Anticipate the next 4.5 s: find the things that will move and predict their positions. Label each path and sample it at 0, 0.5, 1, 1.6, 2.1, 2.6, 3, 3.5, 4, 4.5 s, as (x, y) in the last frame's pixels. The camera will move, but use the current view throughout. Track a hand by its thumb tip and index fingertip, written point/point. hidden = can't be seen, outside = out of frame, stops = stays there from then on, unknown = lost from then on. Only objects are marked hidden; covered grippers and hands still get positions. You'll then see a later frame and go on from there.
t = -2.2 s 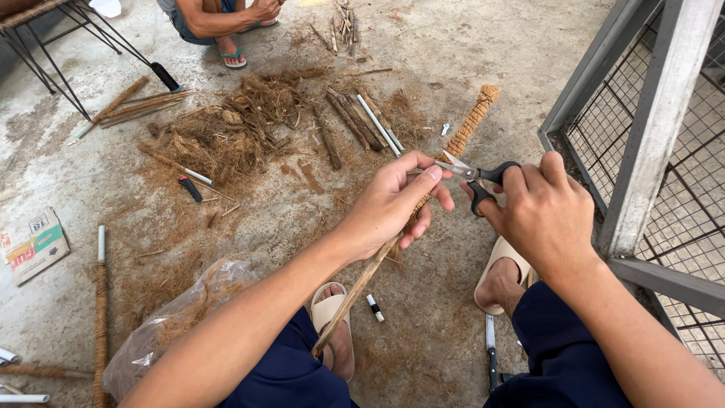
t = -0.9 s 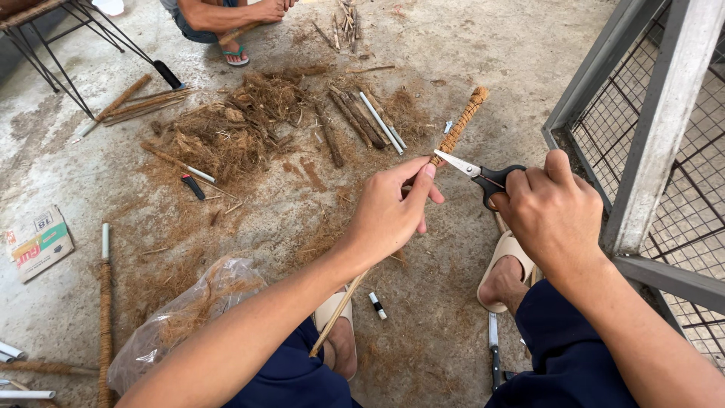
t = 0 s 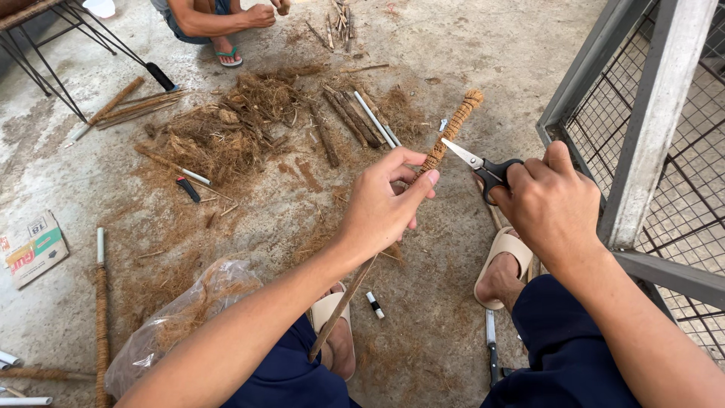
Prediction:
black-handled scissors: (483, 168) (471, 173) (483, 168) (469, 178) (471, 176) (470, 175) (476, 174) (472, 172) stops
right hand: (494, 192)/(521, 189) (466, 197)/(506, 196) (478, 187)/(516, 192) (469, 199)/(505, 197) (468, 199)/(505, 198) (467, 197)/(505, 196) (488, 200)/(517, 194) (476, 198)/(511, 196) (486, 200)/(512, 198) (472, 197)/(512, 202)

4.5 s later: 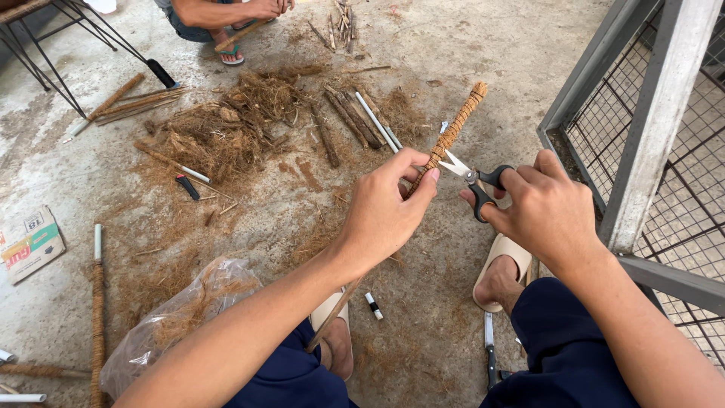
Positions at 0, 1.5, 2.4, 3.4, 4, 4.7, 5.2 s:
wooden stick wrapped in coconut fiber: (412, 193) (413, 198) (413, 198) (412, 206) (405, 217) (463, 207) (467, 238)
black-handled scissors: (472, 177) (477, 170) (474, 170) (476, 168) (486, 169) (555, 152) (531, 175)
left hand: (433, 176)/(433, 170) (425, 172)/(437, 168) (430, 173)/(431, 168) (435, 177)/(438, 174) (434, 175)/(439, 178) (454, 183)/(456, 169) (459, 188)/(470, 188)
right hand: (474, 197)/(514, 203) (480, 194)/(512, 203) (478, 192)/(514, 192) (468, 191)/(507, 192) (482, 183)/(519, 195) (493, 167)/(486, 172) (477, 201)/(478, 218)

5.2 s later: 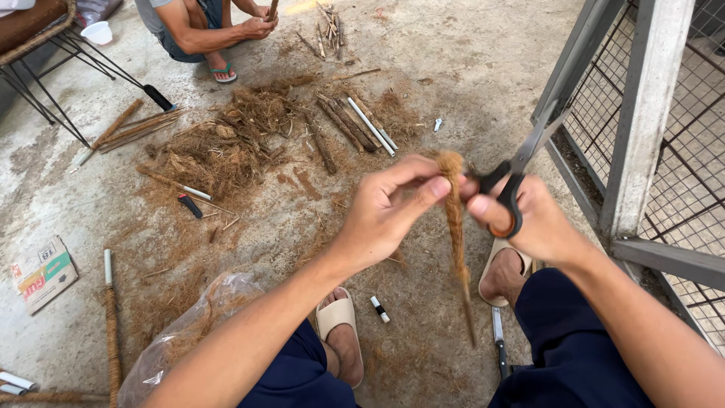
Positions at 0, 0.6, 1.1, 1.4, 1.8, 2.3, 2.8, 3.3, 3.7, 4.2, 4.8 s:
wooden stick wrapped in coconut fiber: (458, 236) (437, 279) (430, 274) (420, 272) (419, 270) (406, 212) (414, 179) (374, 192) (366, 191) (394, 211) (397, 214)
black-handled scissors: (517, 168) (489, 172) (487, 169) (491, 167) (472, 174) (470, 172) (466, 180) (464, 183) (470, 183) (470, 180) (463, 190)
left hand: (444, 186)/(456, 185) (448, 190)/(467, 189) (439, 183)/(459, 194) (435, 180)/(448, 182) (438, 182)/(447, 183) (426, 182)/(422, 175) (419, 186)/(417, 172) (418, 190)/(417, 177) (417, 189)/(415, 177) (416, 184)/(409, 177) (424, 186)/(416, 179)
right hand: (465, 198)/(469, 214) (491, 186)/(512, 159) (498, 172)/(529, 179) (475, 178)/(520, 181) (468, 189)/(508, 184) (465, 191)/(497, 180) (461, 203)/(499, 182) (474, 203)/(503, 185) (491, 202)/(510, 191) (459, 211)/(494, 191) (449, 221)/(484, 207)

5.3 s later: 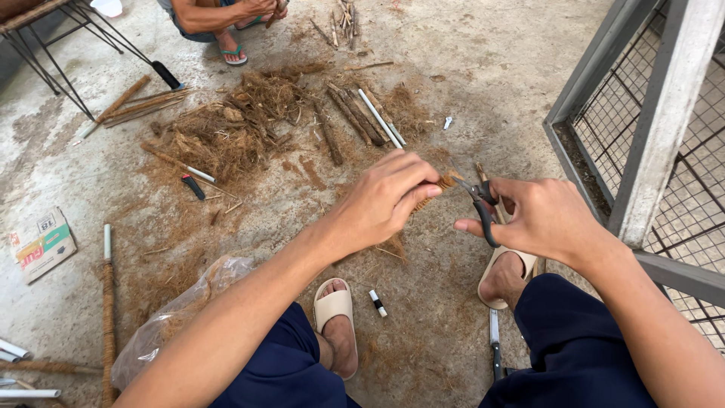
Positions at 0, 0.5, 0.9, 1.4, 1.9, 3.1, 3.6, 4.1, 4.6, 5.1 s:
wooden stick wrapped in coconut fiber: (408, 211) (409, 209) (411, 206) (353, 178) (336, 158) (430, 232) (461, 180) (415, 156) (426, 154) (444, 157)
black-handled scissors: (476, 194) (480, 192) (478, 201) (489, 188) (481, 195) (464, 189) (511, 142) (515, 140) (449, 206) (458, 204)
left hand: (438, 192)/(431, 186) (436, 196)/(430, 187) (433, 200)/(428, 192) (413, 185)/(429, 177) (418, 181)/(424, 177) (430, 160)/(433, 167) (442, 197)/(446, 220) (400, 174)/(405, 191) (404, 165)/(406, 196) (416, 172)/(417, 204)
right hand: (463, 231)/(500, 213) (465, 235)/(504, 223) (466, 239)/(504, 217) (476, 220)/(512, 203) (474, 226)/(512, 212) (441, 217)/(446, 207) (474, 158)/(483, 178) (478, 163)/(474, 173) (440, 245)/(464, 255) (451, 240)/(462, 254)

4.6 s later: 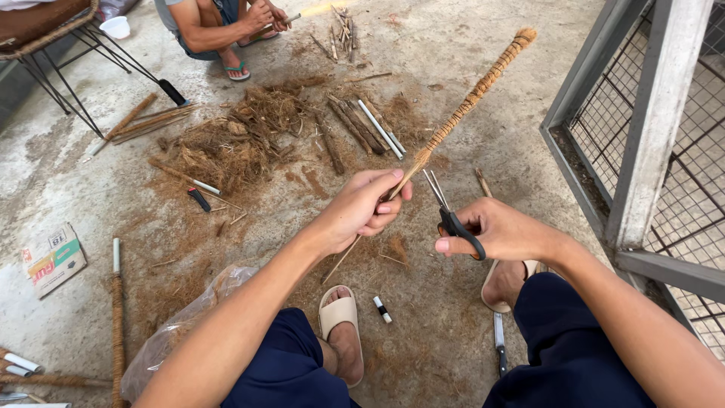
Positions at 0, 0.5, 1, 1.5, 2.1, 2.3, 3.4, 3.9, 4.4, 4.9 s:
wooden stick wrapped in coconut fiber: (421, 161) (439, 164) (445, 149) (467, 164) (469, 151) (452, 141) (446, 133) (447, 140) (447, 140) (455, 151)
black-handled scissors: (446, 212) (455, 209) (457, 207) (461, 203) (459, 211) (462, 199) (463, 195) (458, 203) (462, 201) (464, 192)
left hand: (400, 173)/(403, 202) (412, 179)/(415, 210) (407, 171)/(411, 193) (413, 186)/(415, 191) (413, 181)/(412, 181) (408, 173)/(400, 173) (413, 173)/(396, 168) (416, 174)/(398, 169) (417, 175)/(400, 169) (424, 184)/(408, 174)
right hand: (439, 250)/(464, 259) (449, 245)/(461, 258) (452, 246)/(466, 262) (471, 244)/(463, 260) (456, 254)/(474, 267) (471, 241)/(464, 256) (475, 231)/(469, 252) (472, 242)/(464, 260) (470, 242)/(469, 258) (479, 228)/(483, 246)

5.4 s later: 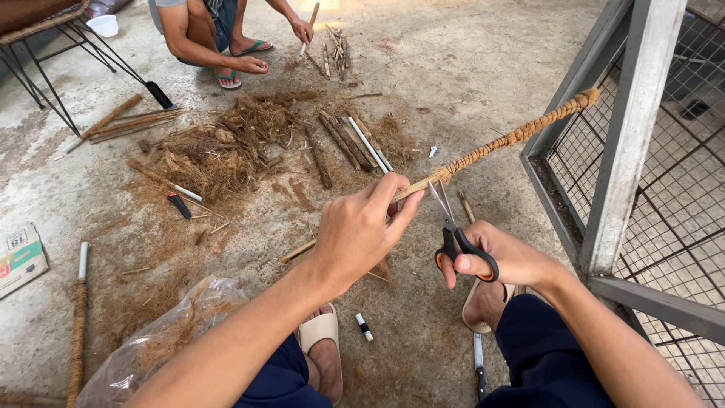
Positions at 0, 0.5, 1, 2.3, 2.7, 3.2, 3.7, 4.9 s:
wooden stick wrapped in coconut fiber: (446, 172) (451, 186) (451, 165) (468, 174) (448, 176) (449, 178) (436, 176) (437, 172)
black-handled scissors: (451, 224) (453, 214) (459, 224) (467, 219) (453, 229) (462, 213) (453, 213) (443, 199)
left hand: (417, 198)/(403, 191) (421, 204)/(407, 201) (416, 198)/(411, 194) (424, 210)/(421, 211) (418, 204)/(412, 196) (423, 204)/(412, 193) (411, 195)/(410, 185) (409, 194)/(397, 201)
right hand: (464, 269)/(455, 282) (452, 256)/(453, 271) (465, 268)/(446, 274) (487, 262)/(483, 278) (459, 271)/(461, 284) (481, 244)/(478, 271) (467, 240)/(456, 275) (475, 224)/(447, 265)

